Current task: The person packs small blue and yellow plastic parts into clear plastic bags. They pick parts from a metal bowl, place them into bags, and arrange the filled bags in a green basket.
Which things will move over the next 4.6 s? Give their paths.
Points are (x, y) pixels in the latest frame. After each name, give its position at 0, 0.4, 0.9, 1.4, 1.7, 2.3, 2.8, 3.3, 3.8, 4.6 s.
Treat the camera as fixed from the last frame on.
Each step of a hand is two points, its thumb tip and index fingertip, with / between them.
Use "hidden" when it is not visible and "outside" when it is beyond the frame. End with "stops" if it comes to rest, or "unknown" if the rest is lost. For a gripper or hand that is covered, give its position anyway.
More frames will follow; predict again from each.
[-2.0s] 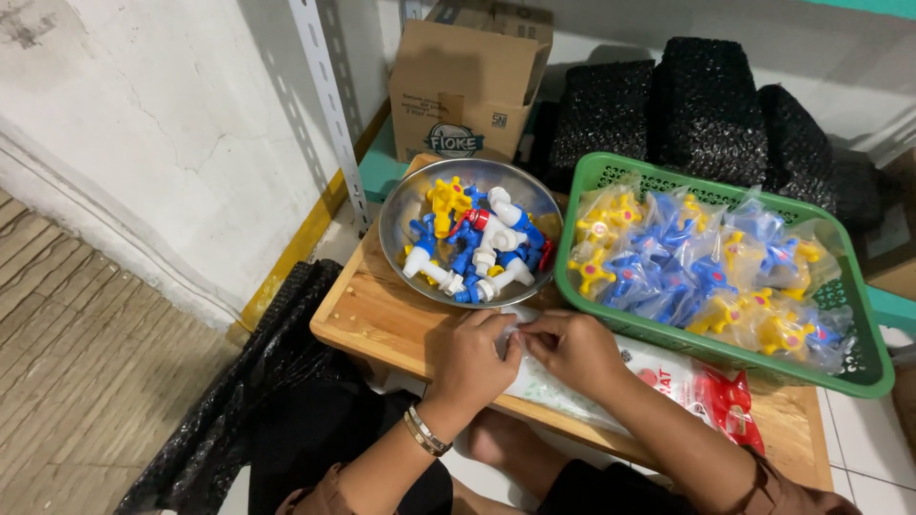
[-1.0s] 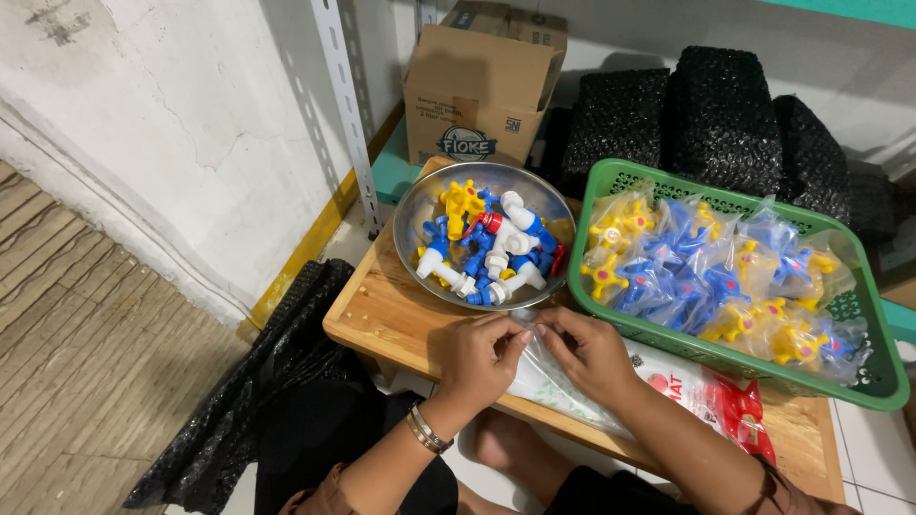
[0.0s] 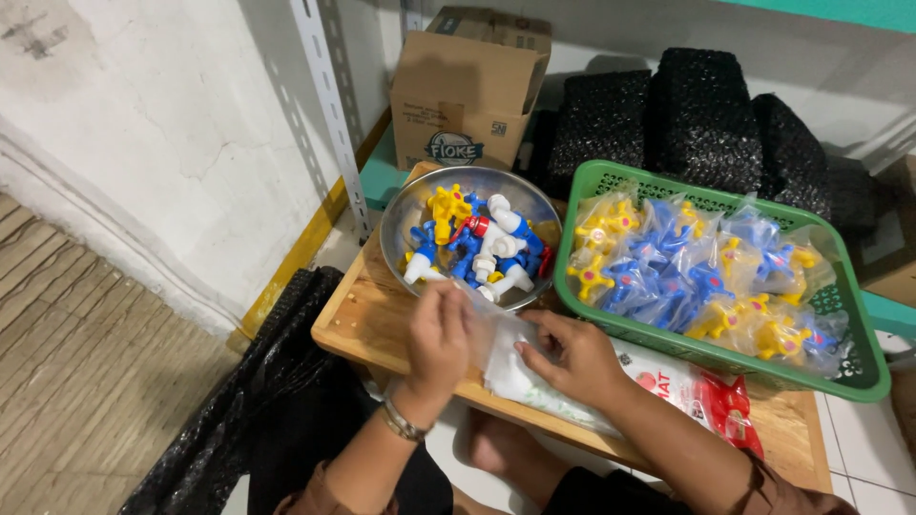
clear plastic bag: (494, 336) (576, 145) (635, 199) (662, 194) (655, 196) (650, 278) (625, 331) (604, 314) (623, 303) (628, 304)
left hand: (453, 289)/(470, 306) (538, 116)/(570, 98) (587, 149)/(602, 132) (569, 162)/(589, 146) (573, 168)/(580, 151) (613, 192)/(628, 185) (653, 247)/(648, 235) (660, 237)/(633, 245) (664, 247)/(636, 263) (654, 241)/(643, 252)
right hand: (521, 348)/(520, 321) (524, 346)/(516, 321) (632, 326)/(596, 239) (700, 208)/(734, 176) (698, 224)/(718, 195) (689, 229)/(703, 197) (646, 251)/(640, 255) (652, 247)/(654, 274) (707, 239)/(694, 272) (689, 239)/(668, 268)

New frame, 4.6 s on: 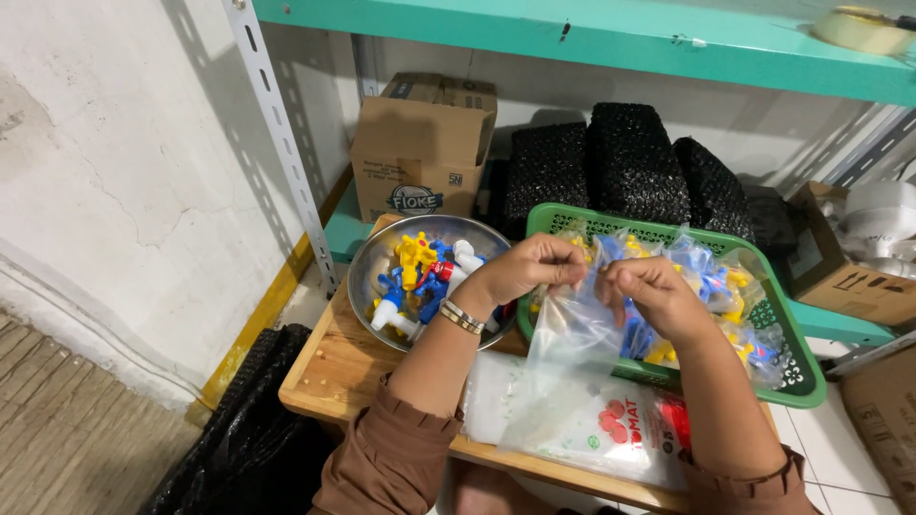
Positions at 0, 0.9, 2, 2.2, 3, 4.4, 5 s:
clear plastic bag: (572, 336) (577, 319) (426, 291) (414, 289) (442, 283) (581, 322) (587, 317)
yellow plastic faucet: (414, 257) (414, 257) (414, 257) (414, 257) (476, 221) (643, 253) (625, 274)
left hand: (587, 276)/(580, 286) (589, 258)/(579, 270) (404, 210)/(403, 210) (402, 209)/(404, 211) (446, 230)/(449, 231) (601, 257)/(604, 265) (610, 262)/(611, 265)
right hand: (618, 272)/(605, 300) (620, 263)/(622, 290) (462, 258)/(453, 252) (438, 272)/(436, 255) (505, 207)/(490, 189) (649, 263)/(650, 225) (644, 265)/(646, 240)

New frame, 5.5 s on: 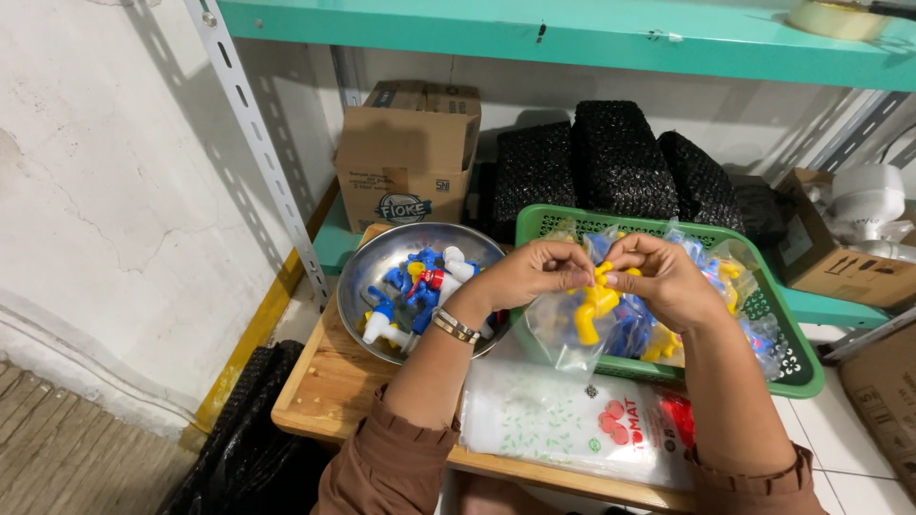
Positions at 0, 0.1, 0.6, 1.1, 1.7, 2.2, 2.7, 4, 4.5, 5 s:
clear plastic bag: (568, 326) (569, 329) (568, 332) (544, 351) (549, 360) (562, 348) (608, 358) (539, 340) (532, 337) (616, 312)
yellow plastic faucet: (597, 300) (597, 303) (594, 306) (598, 291) (591, 321) (594, 305) (616, 302) (549, 342) (524, 365) (622, 342)
left hand: (599, 277)/(601, 278) (598, 277)/(602, 280) (594, 269)/(596, 273) (592, 261)/(590, 259) (599, 272)/(602, 280) (592, 264)/(591, 266) (600, 289)/(587, 284) (571, 232)/(572, 243) (572, 247)/(572, 244) (589, 262)/(600, 257)
right hand: (605, 282)/(609, 260) (604, 286)/(608, 263) (599, 286)/(606, 266) (607, 281)/(623, 267) (606, 313)/(618, 298) (611, 286)/(614, 260) (619, 265)/(612, 244) (567, 317)/(567, 298) (571, 315)/(562, 316) (644, 241)/(629, 248)

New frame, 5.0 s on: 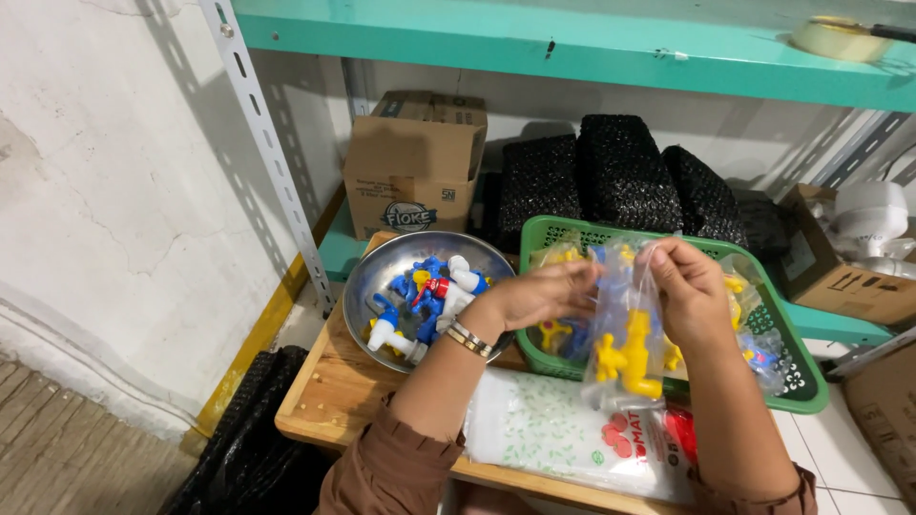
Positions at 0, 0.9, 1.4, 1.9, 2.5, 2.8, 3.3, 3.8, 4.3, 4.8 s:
clear plastic bag: (625, 326) (625, 263) (622, 289) (617, 287) (625, 268) (626, 263) (635, 268) (637, 271) (622, 237) (633, 257)
yellow plastic faucet: (631, 356) (585, 299) (585, 314) (582, 300) (590, 276) (585, 269) (590, 269) (590, 275) (568, 253) (589, 265)
left hand: (600, 276)/(610, 270) (580, 285)/(599, 259) (586, 298)/(601, 265) (595, 314)/(583, 247) (592, 274)/(580, 236) (584, 262)/(581, 242) (584, 253)/(582, 242) (580, 253)/(576, 250) (541, 235)/(546, 230) (575, 252)/(562, 229)
right hand: (655, 255)/(640, 262) (772, 245)/(758, 254) (684, 259)/(685, 265) (671, 278)/(642, 251) (684, 266)/(656, 238) (700, 252)/(671, 234) (726, 237)/(706, 250) (737, 237)/(718, 256) (814, 237)/(778, 249) (685, 254)/(691, 275)

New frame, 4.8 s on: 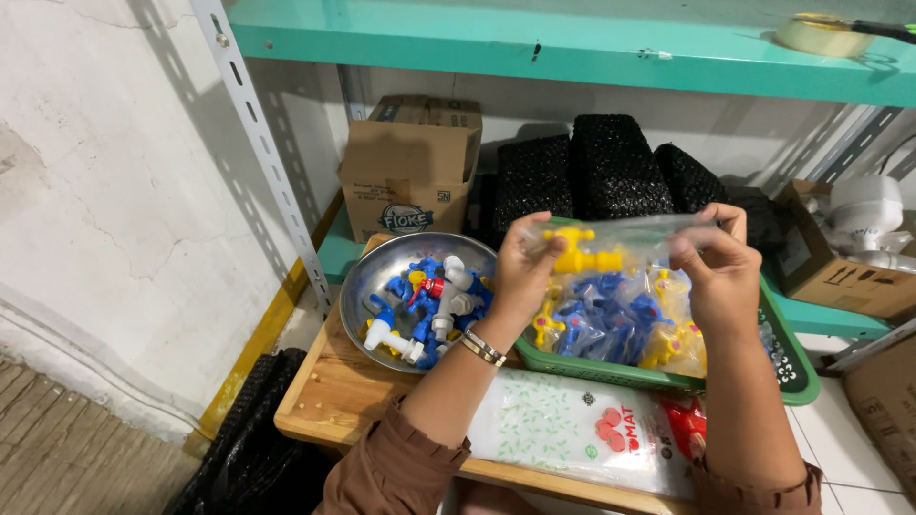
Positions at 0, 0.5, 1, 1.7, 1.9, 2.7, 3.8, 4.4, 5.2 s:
clear plastic bag: (618, 246) (608, 213) (630, 211) (613, 235) (612, 239) (613, 263) (604, 261) (595, 261) (590, 263)
yellow plastic faucet: (577, 255) (564, 252) (587, 261) (584, 282) (590, 285) (600, 301) (597, 296) (567, 294) (571, 301)
left hand: (562, 242)/(551, 221) (558, 234)/(544, 210) (562, 234)/(570, 211) (584, 242)/(573, 238) (585, 250)/(574, 230) (600, 257)/(596, 255) (566, 233)/(562, 240) (547, 232)/(545, 243) (548, 225)/(541, 233)
right hand: (668, 242)/(674, 262) (707, 222)/(715, 202) (610, 253)/(609, 257) (617, 251)/(618, 254) (623, 249)/(632, 255) (629, 248)/(628, 251) (641, 241)/(642, 246) (628, 251)/(630, 239) (602, 267)/(601, 273)

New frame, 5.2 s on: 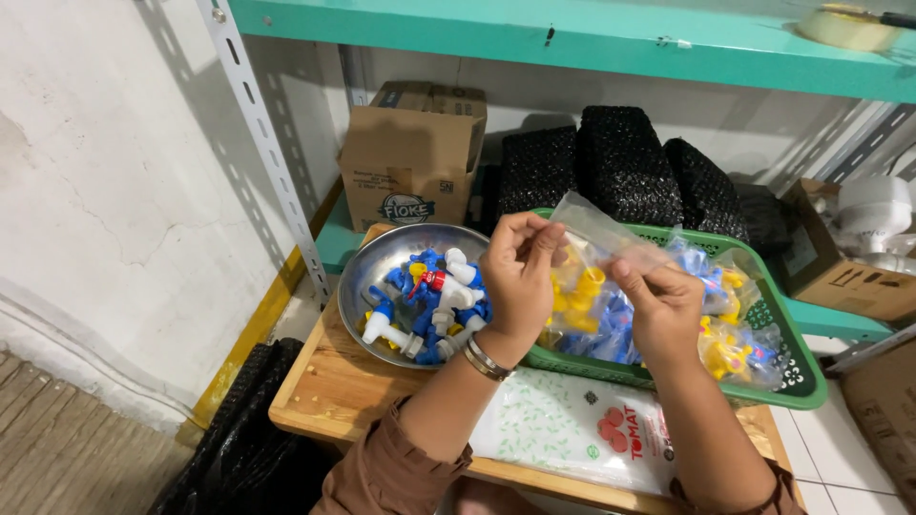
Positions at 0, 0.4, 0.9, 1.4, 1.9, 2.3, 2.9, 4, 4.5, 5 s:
clear plastic bag: (598, 260) (624, 258) (613, 254) (614, 243) (598, 250) (592, 257) (586, 282) (614, 253) (615, 238) (608, 272)
yellow plastic faucet: (577, 299) (611, 291) (596, 289) (591, 284) (592, 289) (589, 290) (586, 291) (615, 265) (612, 250) (590, 270)
left hand: (556, 221)/(548, 229) (605, 244)/(596, 243) (571, 231)/(576, 248) (567, 231)/(573, 243) (558, 232)/(557, 214) (554, 238)/(565, 237) (556, 245)/(541, 235) (569, 225)/(600, 237) (614, 272)/(584, 216) (606, 294)/(600, 244)
right hand: (609, 265)/(608, 271) (644, 243)/(638, 273) (636, 244)/(632, 251) (643, 241)/(635, 243) (635, 245)/(651, 227) (628, 259)/(608, 247) (628, 280)/(602, 273) (624, 266)/(631, 274) (617, 254)/(616, 262) (597, 311)/(622, 215)

